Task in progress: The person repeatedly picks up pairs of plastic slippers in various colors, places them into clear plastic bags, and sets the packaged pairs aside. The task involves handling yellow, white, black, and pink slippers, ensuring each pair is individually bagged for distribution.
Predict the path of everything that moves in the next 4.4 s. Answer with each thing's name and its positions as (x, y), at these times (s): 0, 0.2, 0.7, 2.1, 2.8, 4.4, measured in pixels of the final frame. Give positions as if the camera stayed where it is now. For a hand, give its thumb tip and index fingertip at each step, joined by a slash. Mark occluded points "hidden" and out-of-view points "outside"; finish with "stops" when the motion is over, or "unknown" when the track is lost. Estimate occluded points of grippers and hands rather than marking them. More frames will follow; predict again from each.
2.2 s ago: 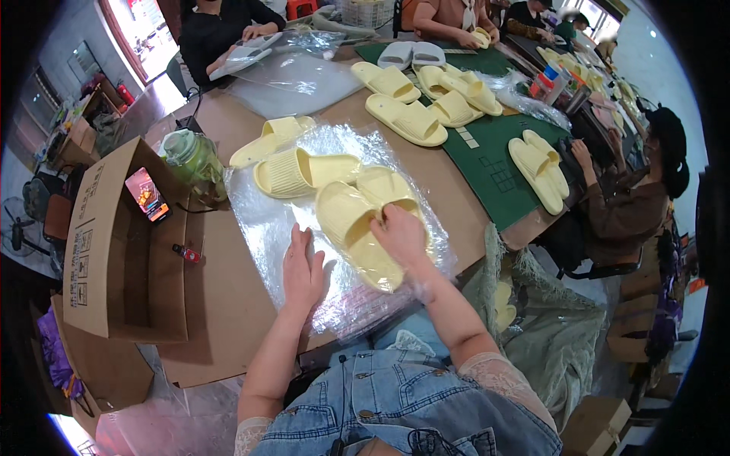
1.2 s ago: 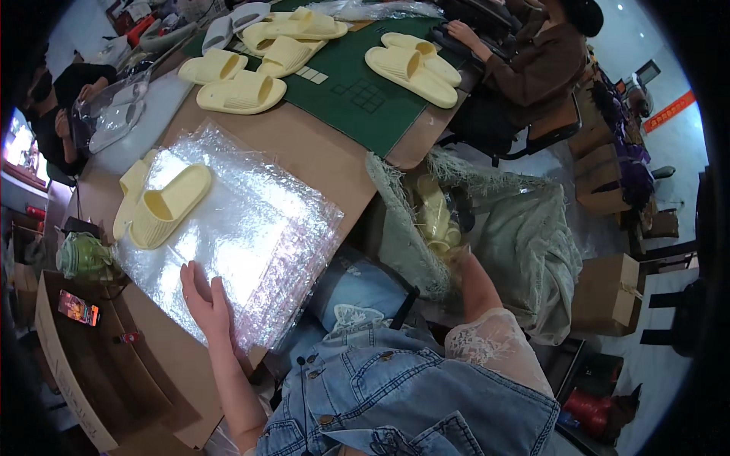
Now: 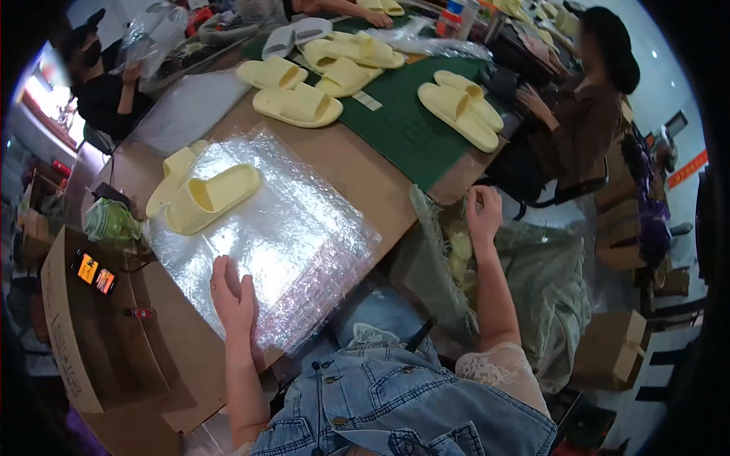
pair of yellow slippers: (461, 109) (460, 106) (389, 150) (363, 202) (335, 242) (361, 277)
single yellow slipper: (213, 198) (213, 198) (213, 198) (213, 198) (204, 152) (216, 163)
left hand: (246, 280)/(224, 259) (248, 279)/(224, 259) (250, 278)/(226, 259) (269, 285)/(238, 256) (232, 160)/(216, 150) (285, 271)/(285, 264)
right hand: (473, 194)/(475, 190) (460, 130)/(467, 121) (358, 177)/(368, 173) (374, 203)/(387, 204) (337, 245)/(353, 243) (366, 289)/(374, 280)

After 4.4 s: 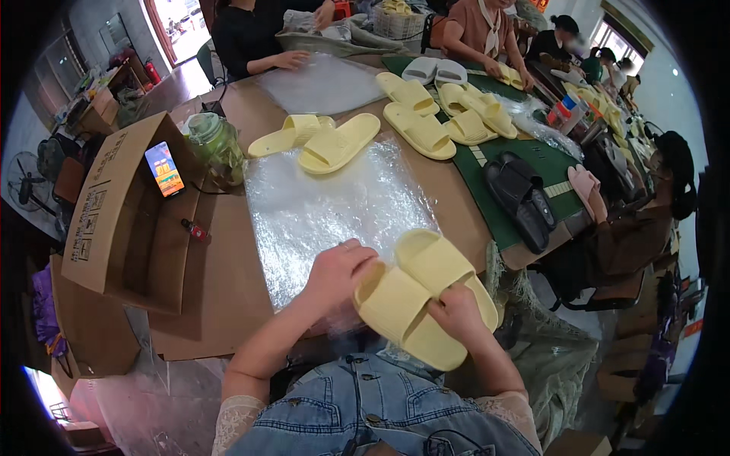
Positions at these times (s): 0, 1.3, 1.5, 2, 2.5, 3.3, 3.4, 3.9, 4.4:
pair of yellow slippers: (424, 296) (367, 235) (367, 235) (367, 229) (495, 276) (497, 312) (497, 312) hidden hidden
pair of black slippers: (519, 198) (519, 198) (519, 198) (519, 198) (519, 198) (519, 198) (519, 198) (498, 202) (453, 224)
clear plastic bag: (346, 234) (361, 246) (361, 246) (364, 240) (492, 283) (496, 314) (496, 314) hidden hidden
left hand: (372, 262)/(373, 256) (343, 259)/(324, 218) (340, 259)/(321, 219) (331, 253)/(316, 219) (321, 248)/(306, 222) (323, 251)/(306, 222) (323, 252)/(306, 223) (333, 250)/(314, 222) (333, 251)/(315, 224)
right hand: (425, 308)/(433, 304) (452, 303)/(448, 305) (403, 238)/(411, 240) (365, 231)/(376, 233) (504, 286)/(509, 288) (515, 298)/(518, 300) (534, 285)/(535, 284) (516, 205)/(522, 196) (492, 232)/(495, 223)

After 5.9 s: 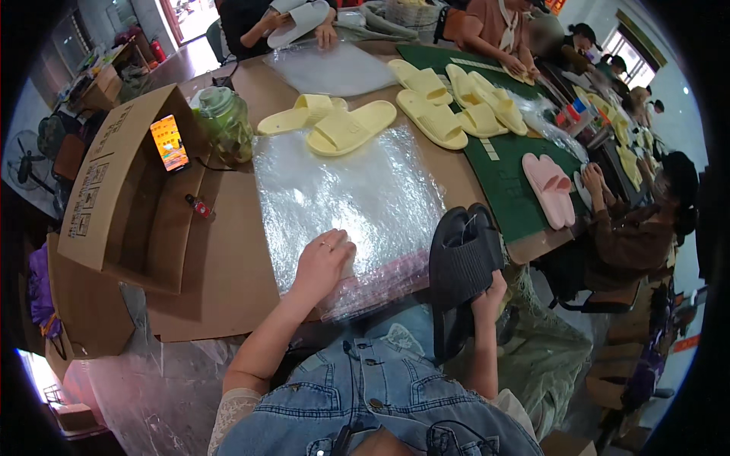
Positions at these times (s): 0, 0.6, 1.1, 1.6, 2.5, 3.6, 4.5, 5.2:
pair of black slippers: (465, 271) (464, 273) (467, 277) (458, 297) (438, 300) (370, 211) stops
clear plastic bag: (348, 219) (348, 219) (350, 222) (358, 226) (358, 219) (365, 223) stops
left hand: (352, 266)/(352, 245) (362, 263)/(361, 244) (364, 271)/(363, 261) (357, 243)/(364, 244) (390, 258)/(388, 250) (391, 293)/(392, 289) (251, 198)/(249, 194) (217, 190)/(214, 190)
right hand: (472, 272)/(478, 267) (471, 278)/(478, 265) (469, 288)/(477, 272) (471, 316)/(475, 311) (447, 310)/(451, 303) (368, 206)/(380, 202) (371, 205)/(386, 202) (371, 205)/(386, 201)

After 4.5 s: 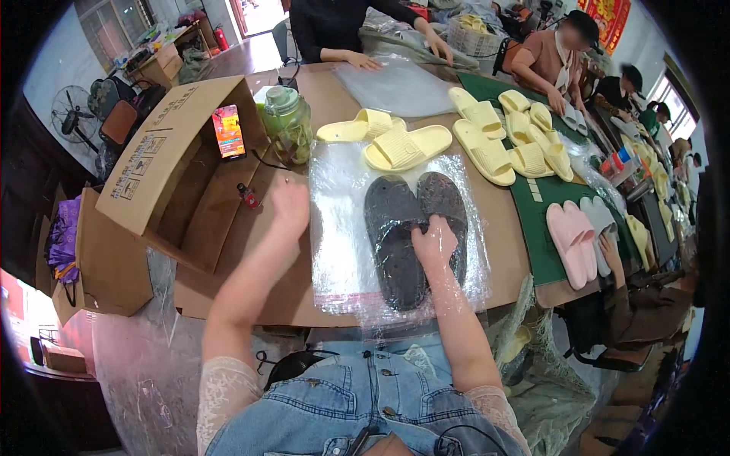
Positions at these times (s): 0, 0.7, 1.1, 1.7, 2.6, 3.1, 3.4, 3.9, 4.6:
pair of black slippers: (415, 235) (413, 234) (413, 234) (415, 235) (415, 238) (413, 228) (413, 230) (440, 260) (498, 390)
clear plastic bag: (411, 245) (410, 241) (411, 241) (413, 244) (412, 247) (412, 237) (413, 239) (438, 265) (496, 392)
left hand: (299, 199)/(298, 195) (266, 185)/(263, 184) (265, 182)/(262, 181) (382, 239)/(387, 230) outside (426, 283)/(433, 277) (382, 246)/(378, 214) (373, 247)/(371, 222) (369, 256)/(373, 236)
right hand: (414, 226)/(429, 226) (413, 227)/(429, 225) (413, 227)/(427, 225) (411, 228)/(425, 224) (422, 303)/(428, 277) (431, 237)/(447, 237) (404, 223)/(428, 223) (450, 261)/(457, 263) (511, 384)/(515, 390)

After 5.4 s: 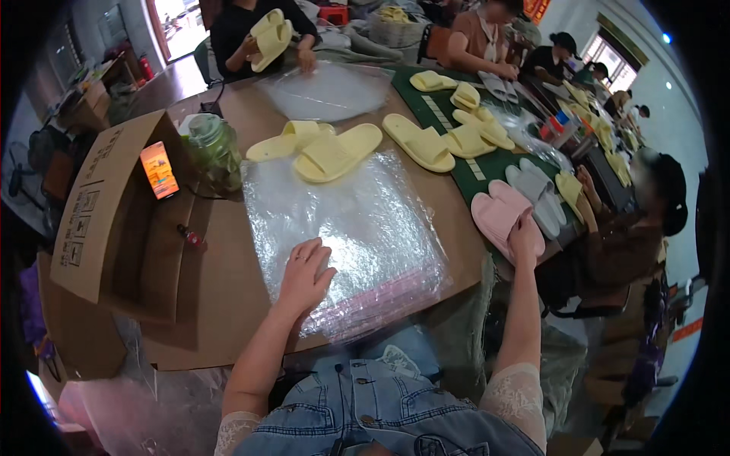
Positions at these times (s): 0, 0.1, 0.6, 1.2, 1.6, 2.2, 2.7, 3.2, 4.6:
pair of pink slippers: (506, 220) (498, 229) (473, 252) (444, 296) (423, 319) (361, 268) (354, 259) (354, 256) (363, 249)
clear plastic bag: (346, 243) (346, 243) (346, 243) (345, 250) (344, 245) (365, 264) (360, 259) (363, 256) (360, 250)
left hand: (334, 274)/(330, 252) (342, 284)/(332, 252) (347, 287)/(348, 269) (344, 275)/(342, 271) (347, 264)/(347, 259) (414, 333)/(416, 325) (188, 204)/(187, 198) (168, 175)/(146, 173) (354, 290)/(343, 242)
right hand: (518, 221)/(522, 217) (509, 225)/(514, 227) (483, 249)/(482, 245) (458, 298)/(457, 279) (432, 326)/(427, 311) (373, 277)/(379, 274) (358, 259)/(367, 256) (361, 261)/(372, 257) (358, 241)/(367, 239)

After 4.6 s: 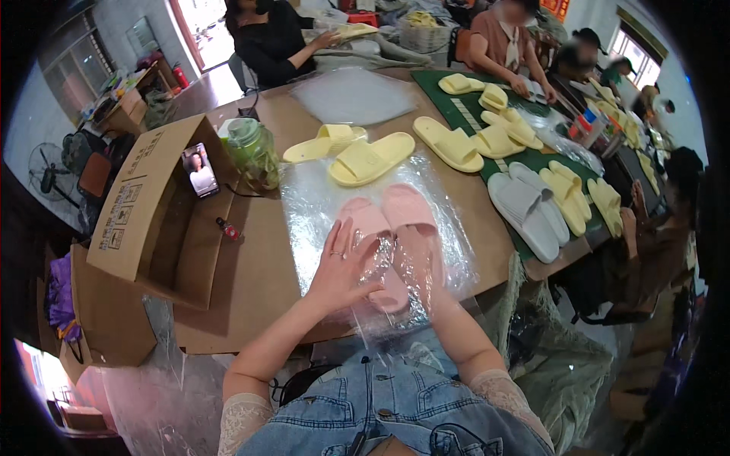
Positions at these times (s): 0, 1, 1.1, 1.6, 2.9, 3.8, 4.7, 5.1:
pair of pink slippers: (390, 243) (395, 236) (394, 236) (395, 238) (527, 353) hidden hidden hidden
pair of light gray slippers: (528, 210) (528, 210) (528, 210) (528, 210) (528, 210) (528, 210) (502, 234) (481, 259)
clear plastic bag: (390, 249) (396, 247) (395, 248) (396, 247) (527, 358) hidden hidden hidden
left hand: (381, 284)/(372, 237) (364, 292)/(366, 273) (364, 292)/(366, 272) (360, 282)/(358, 261) (353, 275)/(351, 264) (353, 274)/(352, 266) (372, 297)/(368, 266) (363, 281)/(365, 272)
right hand: (387, 238)/(396, 236) (406, 245)/(419, 241) (399, 243)/(414, 238) (394, 237)/(405, 234) (531, 357)/(536, 362) (555, 264)/(560, 258) (516, 228)/(522, 234) (503, 265)/(505, 254)

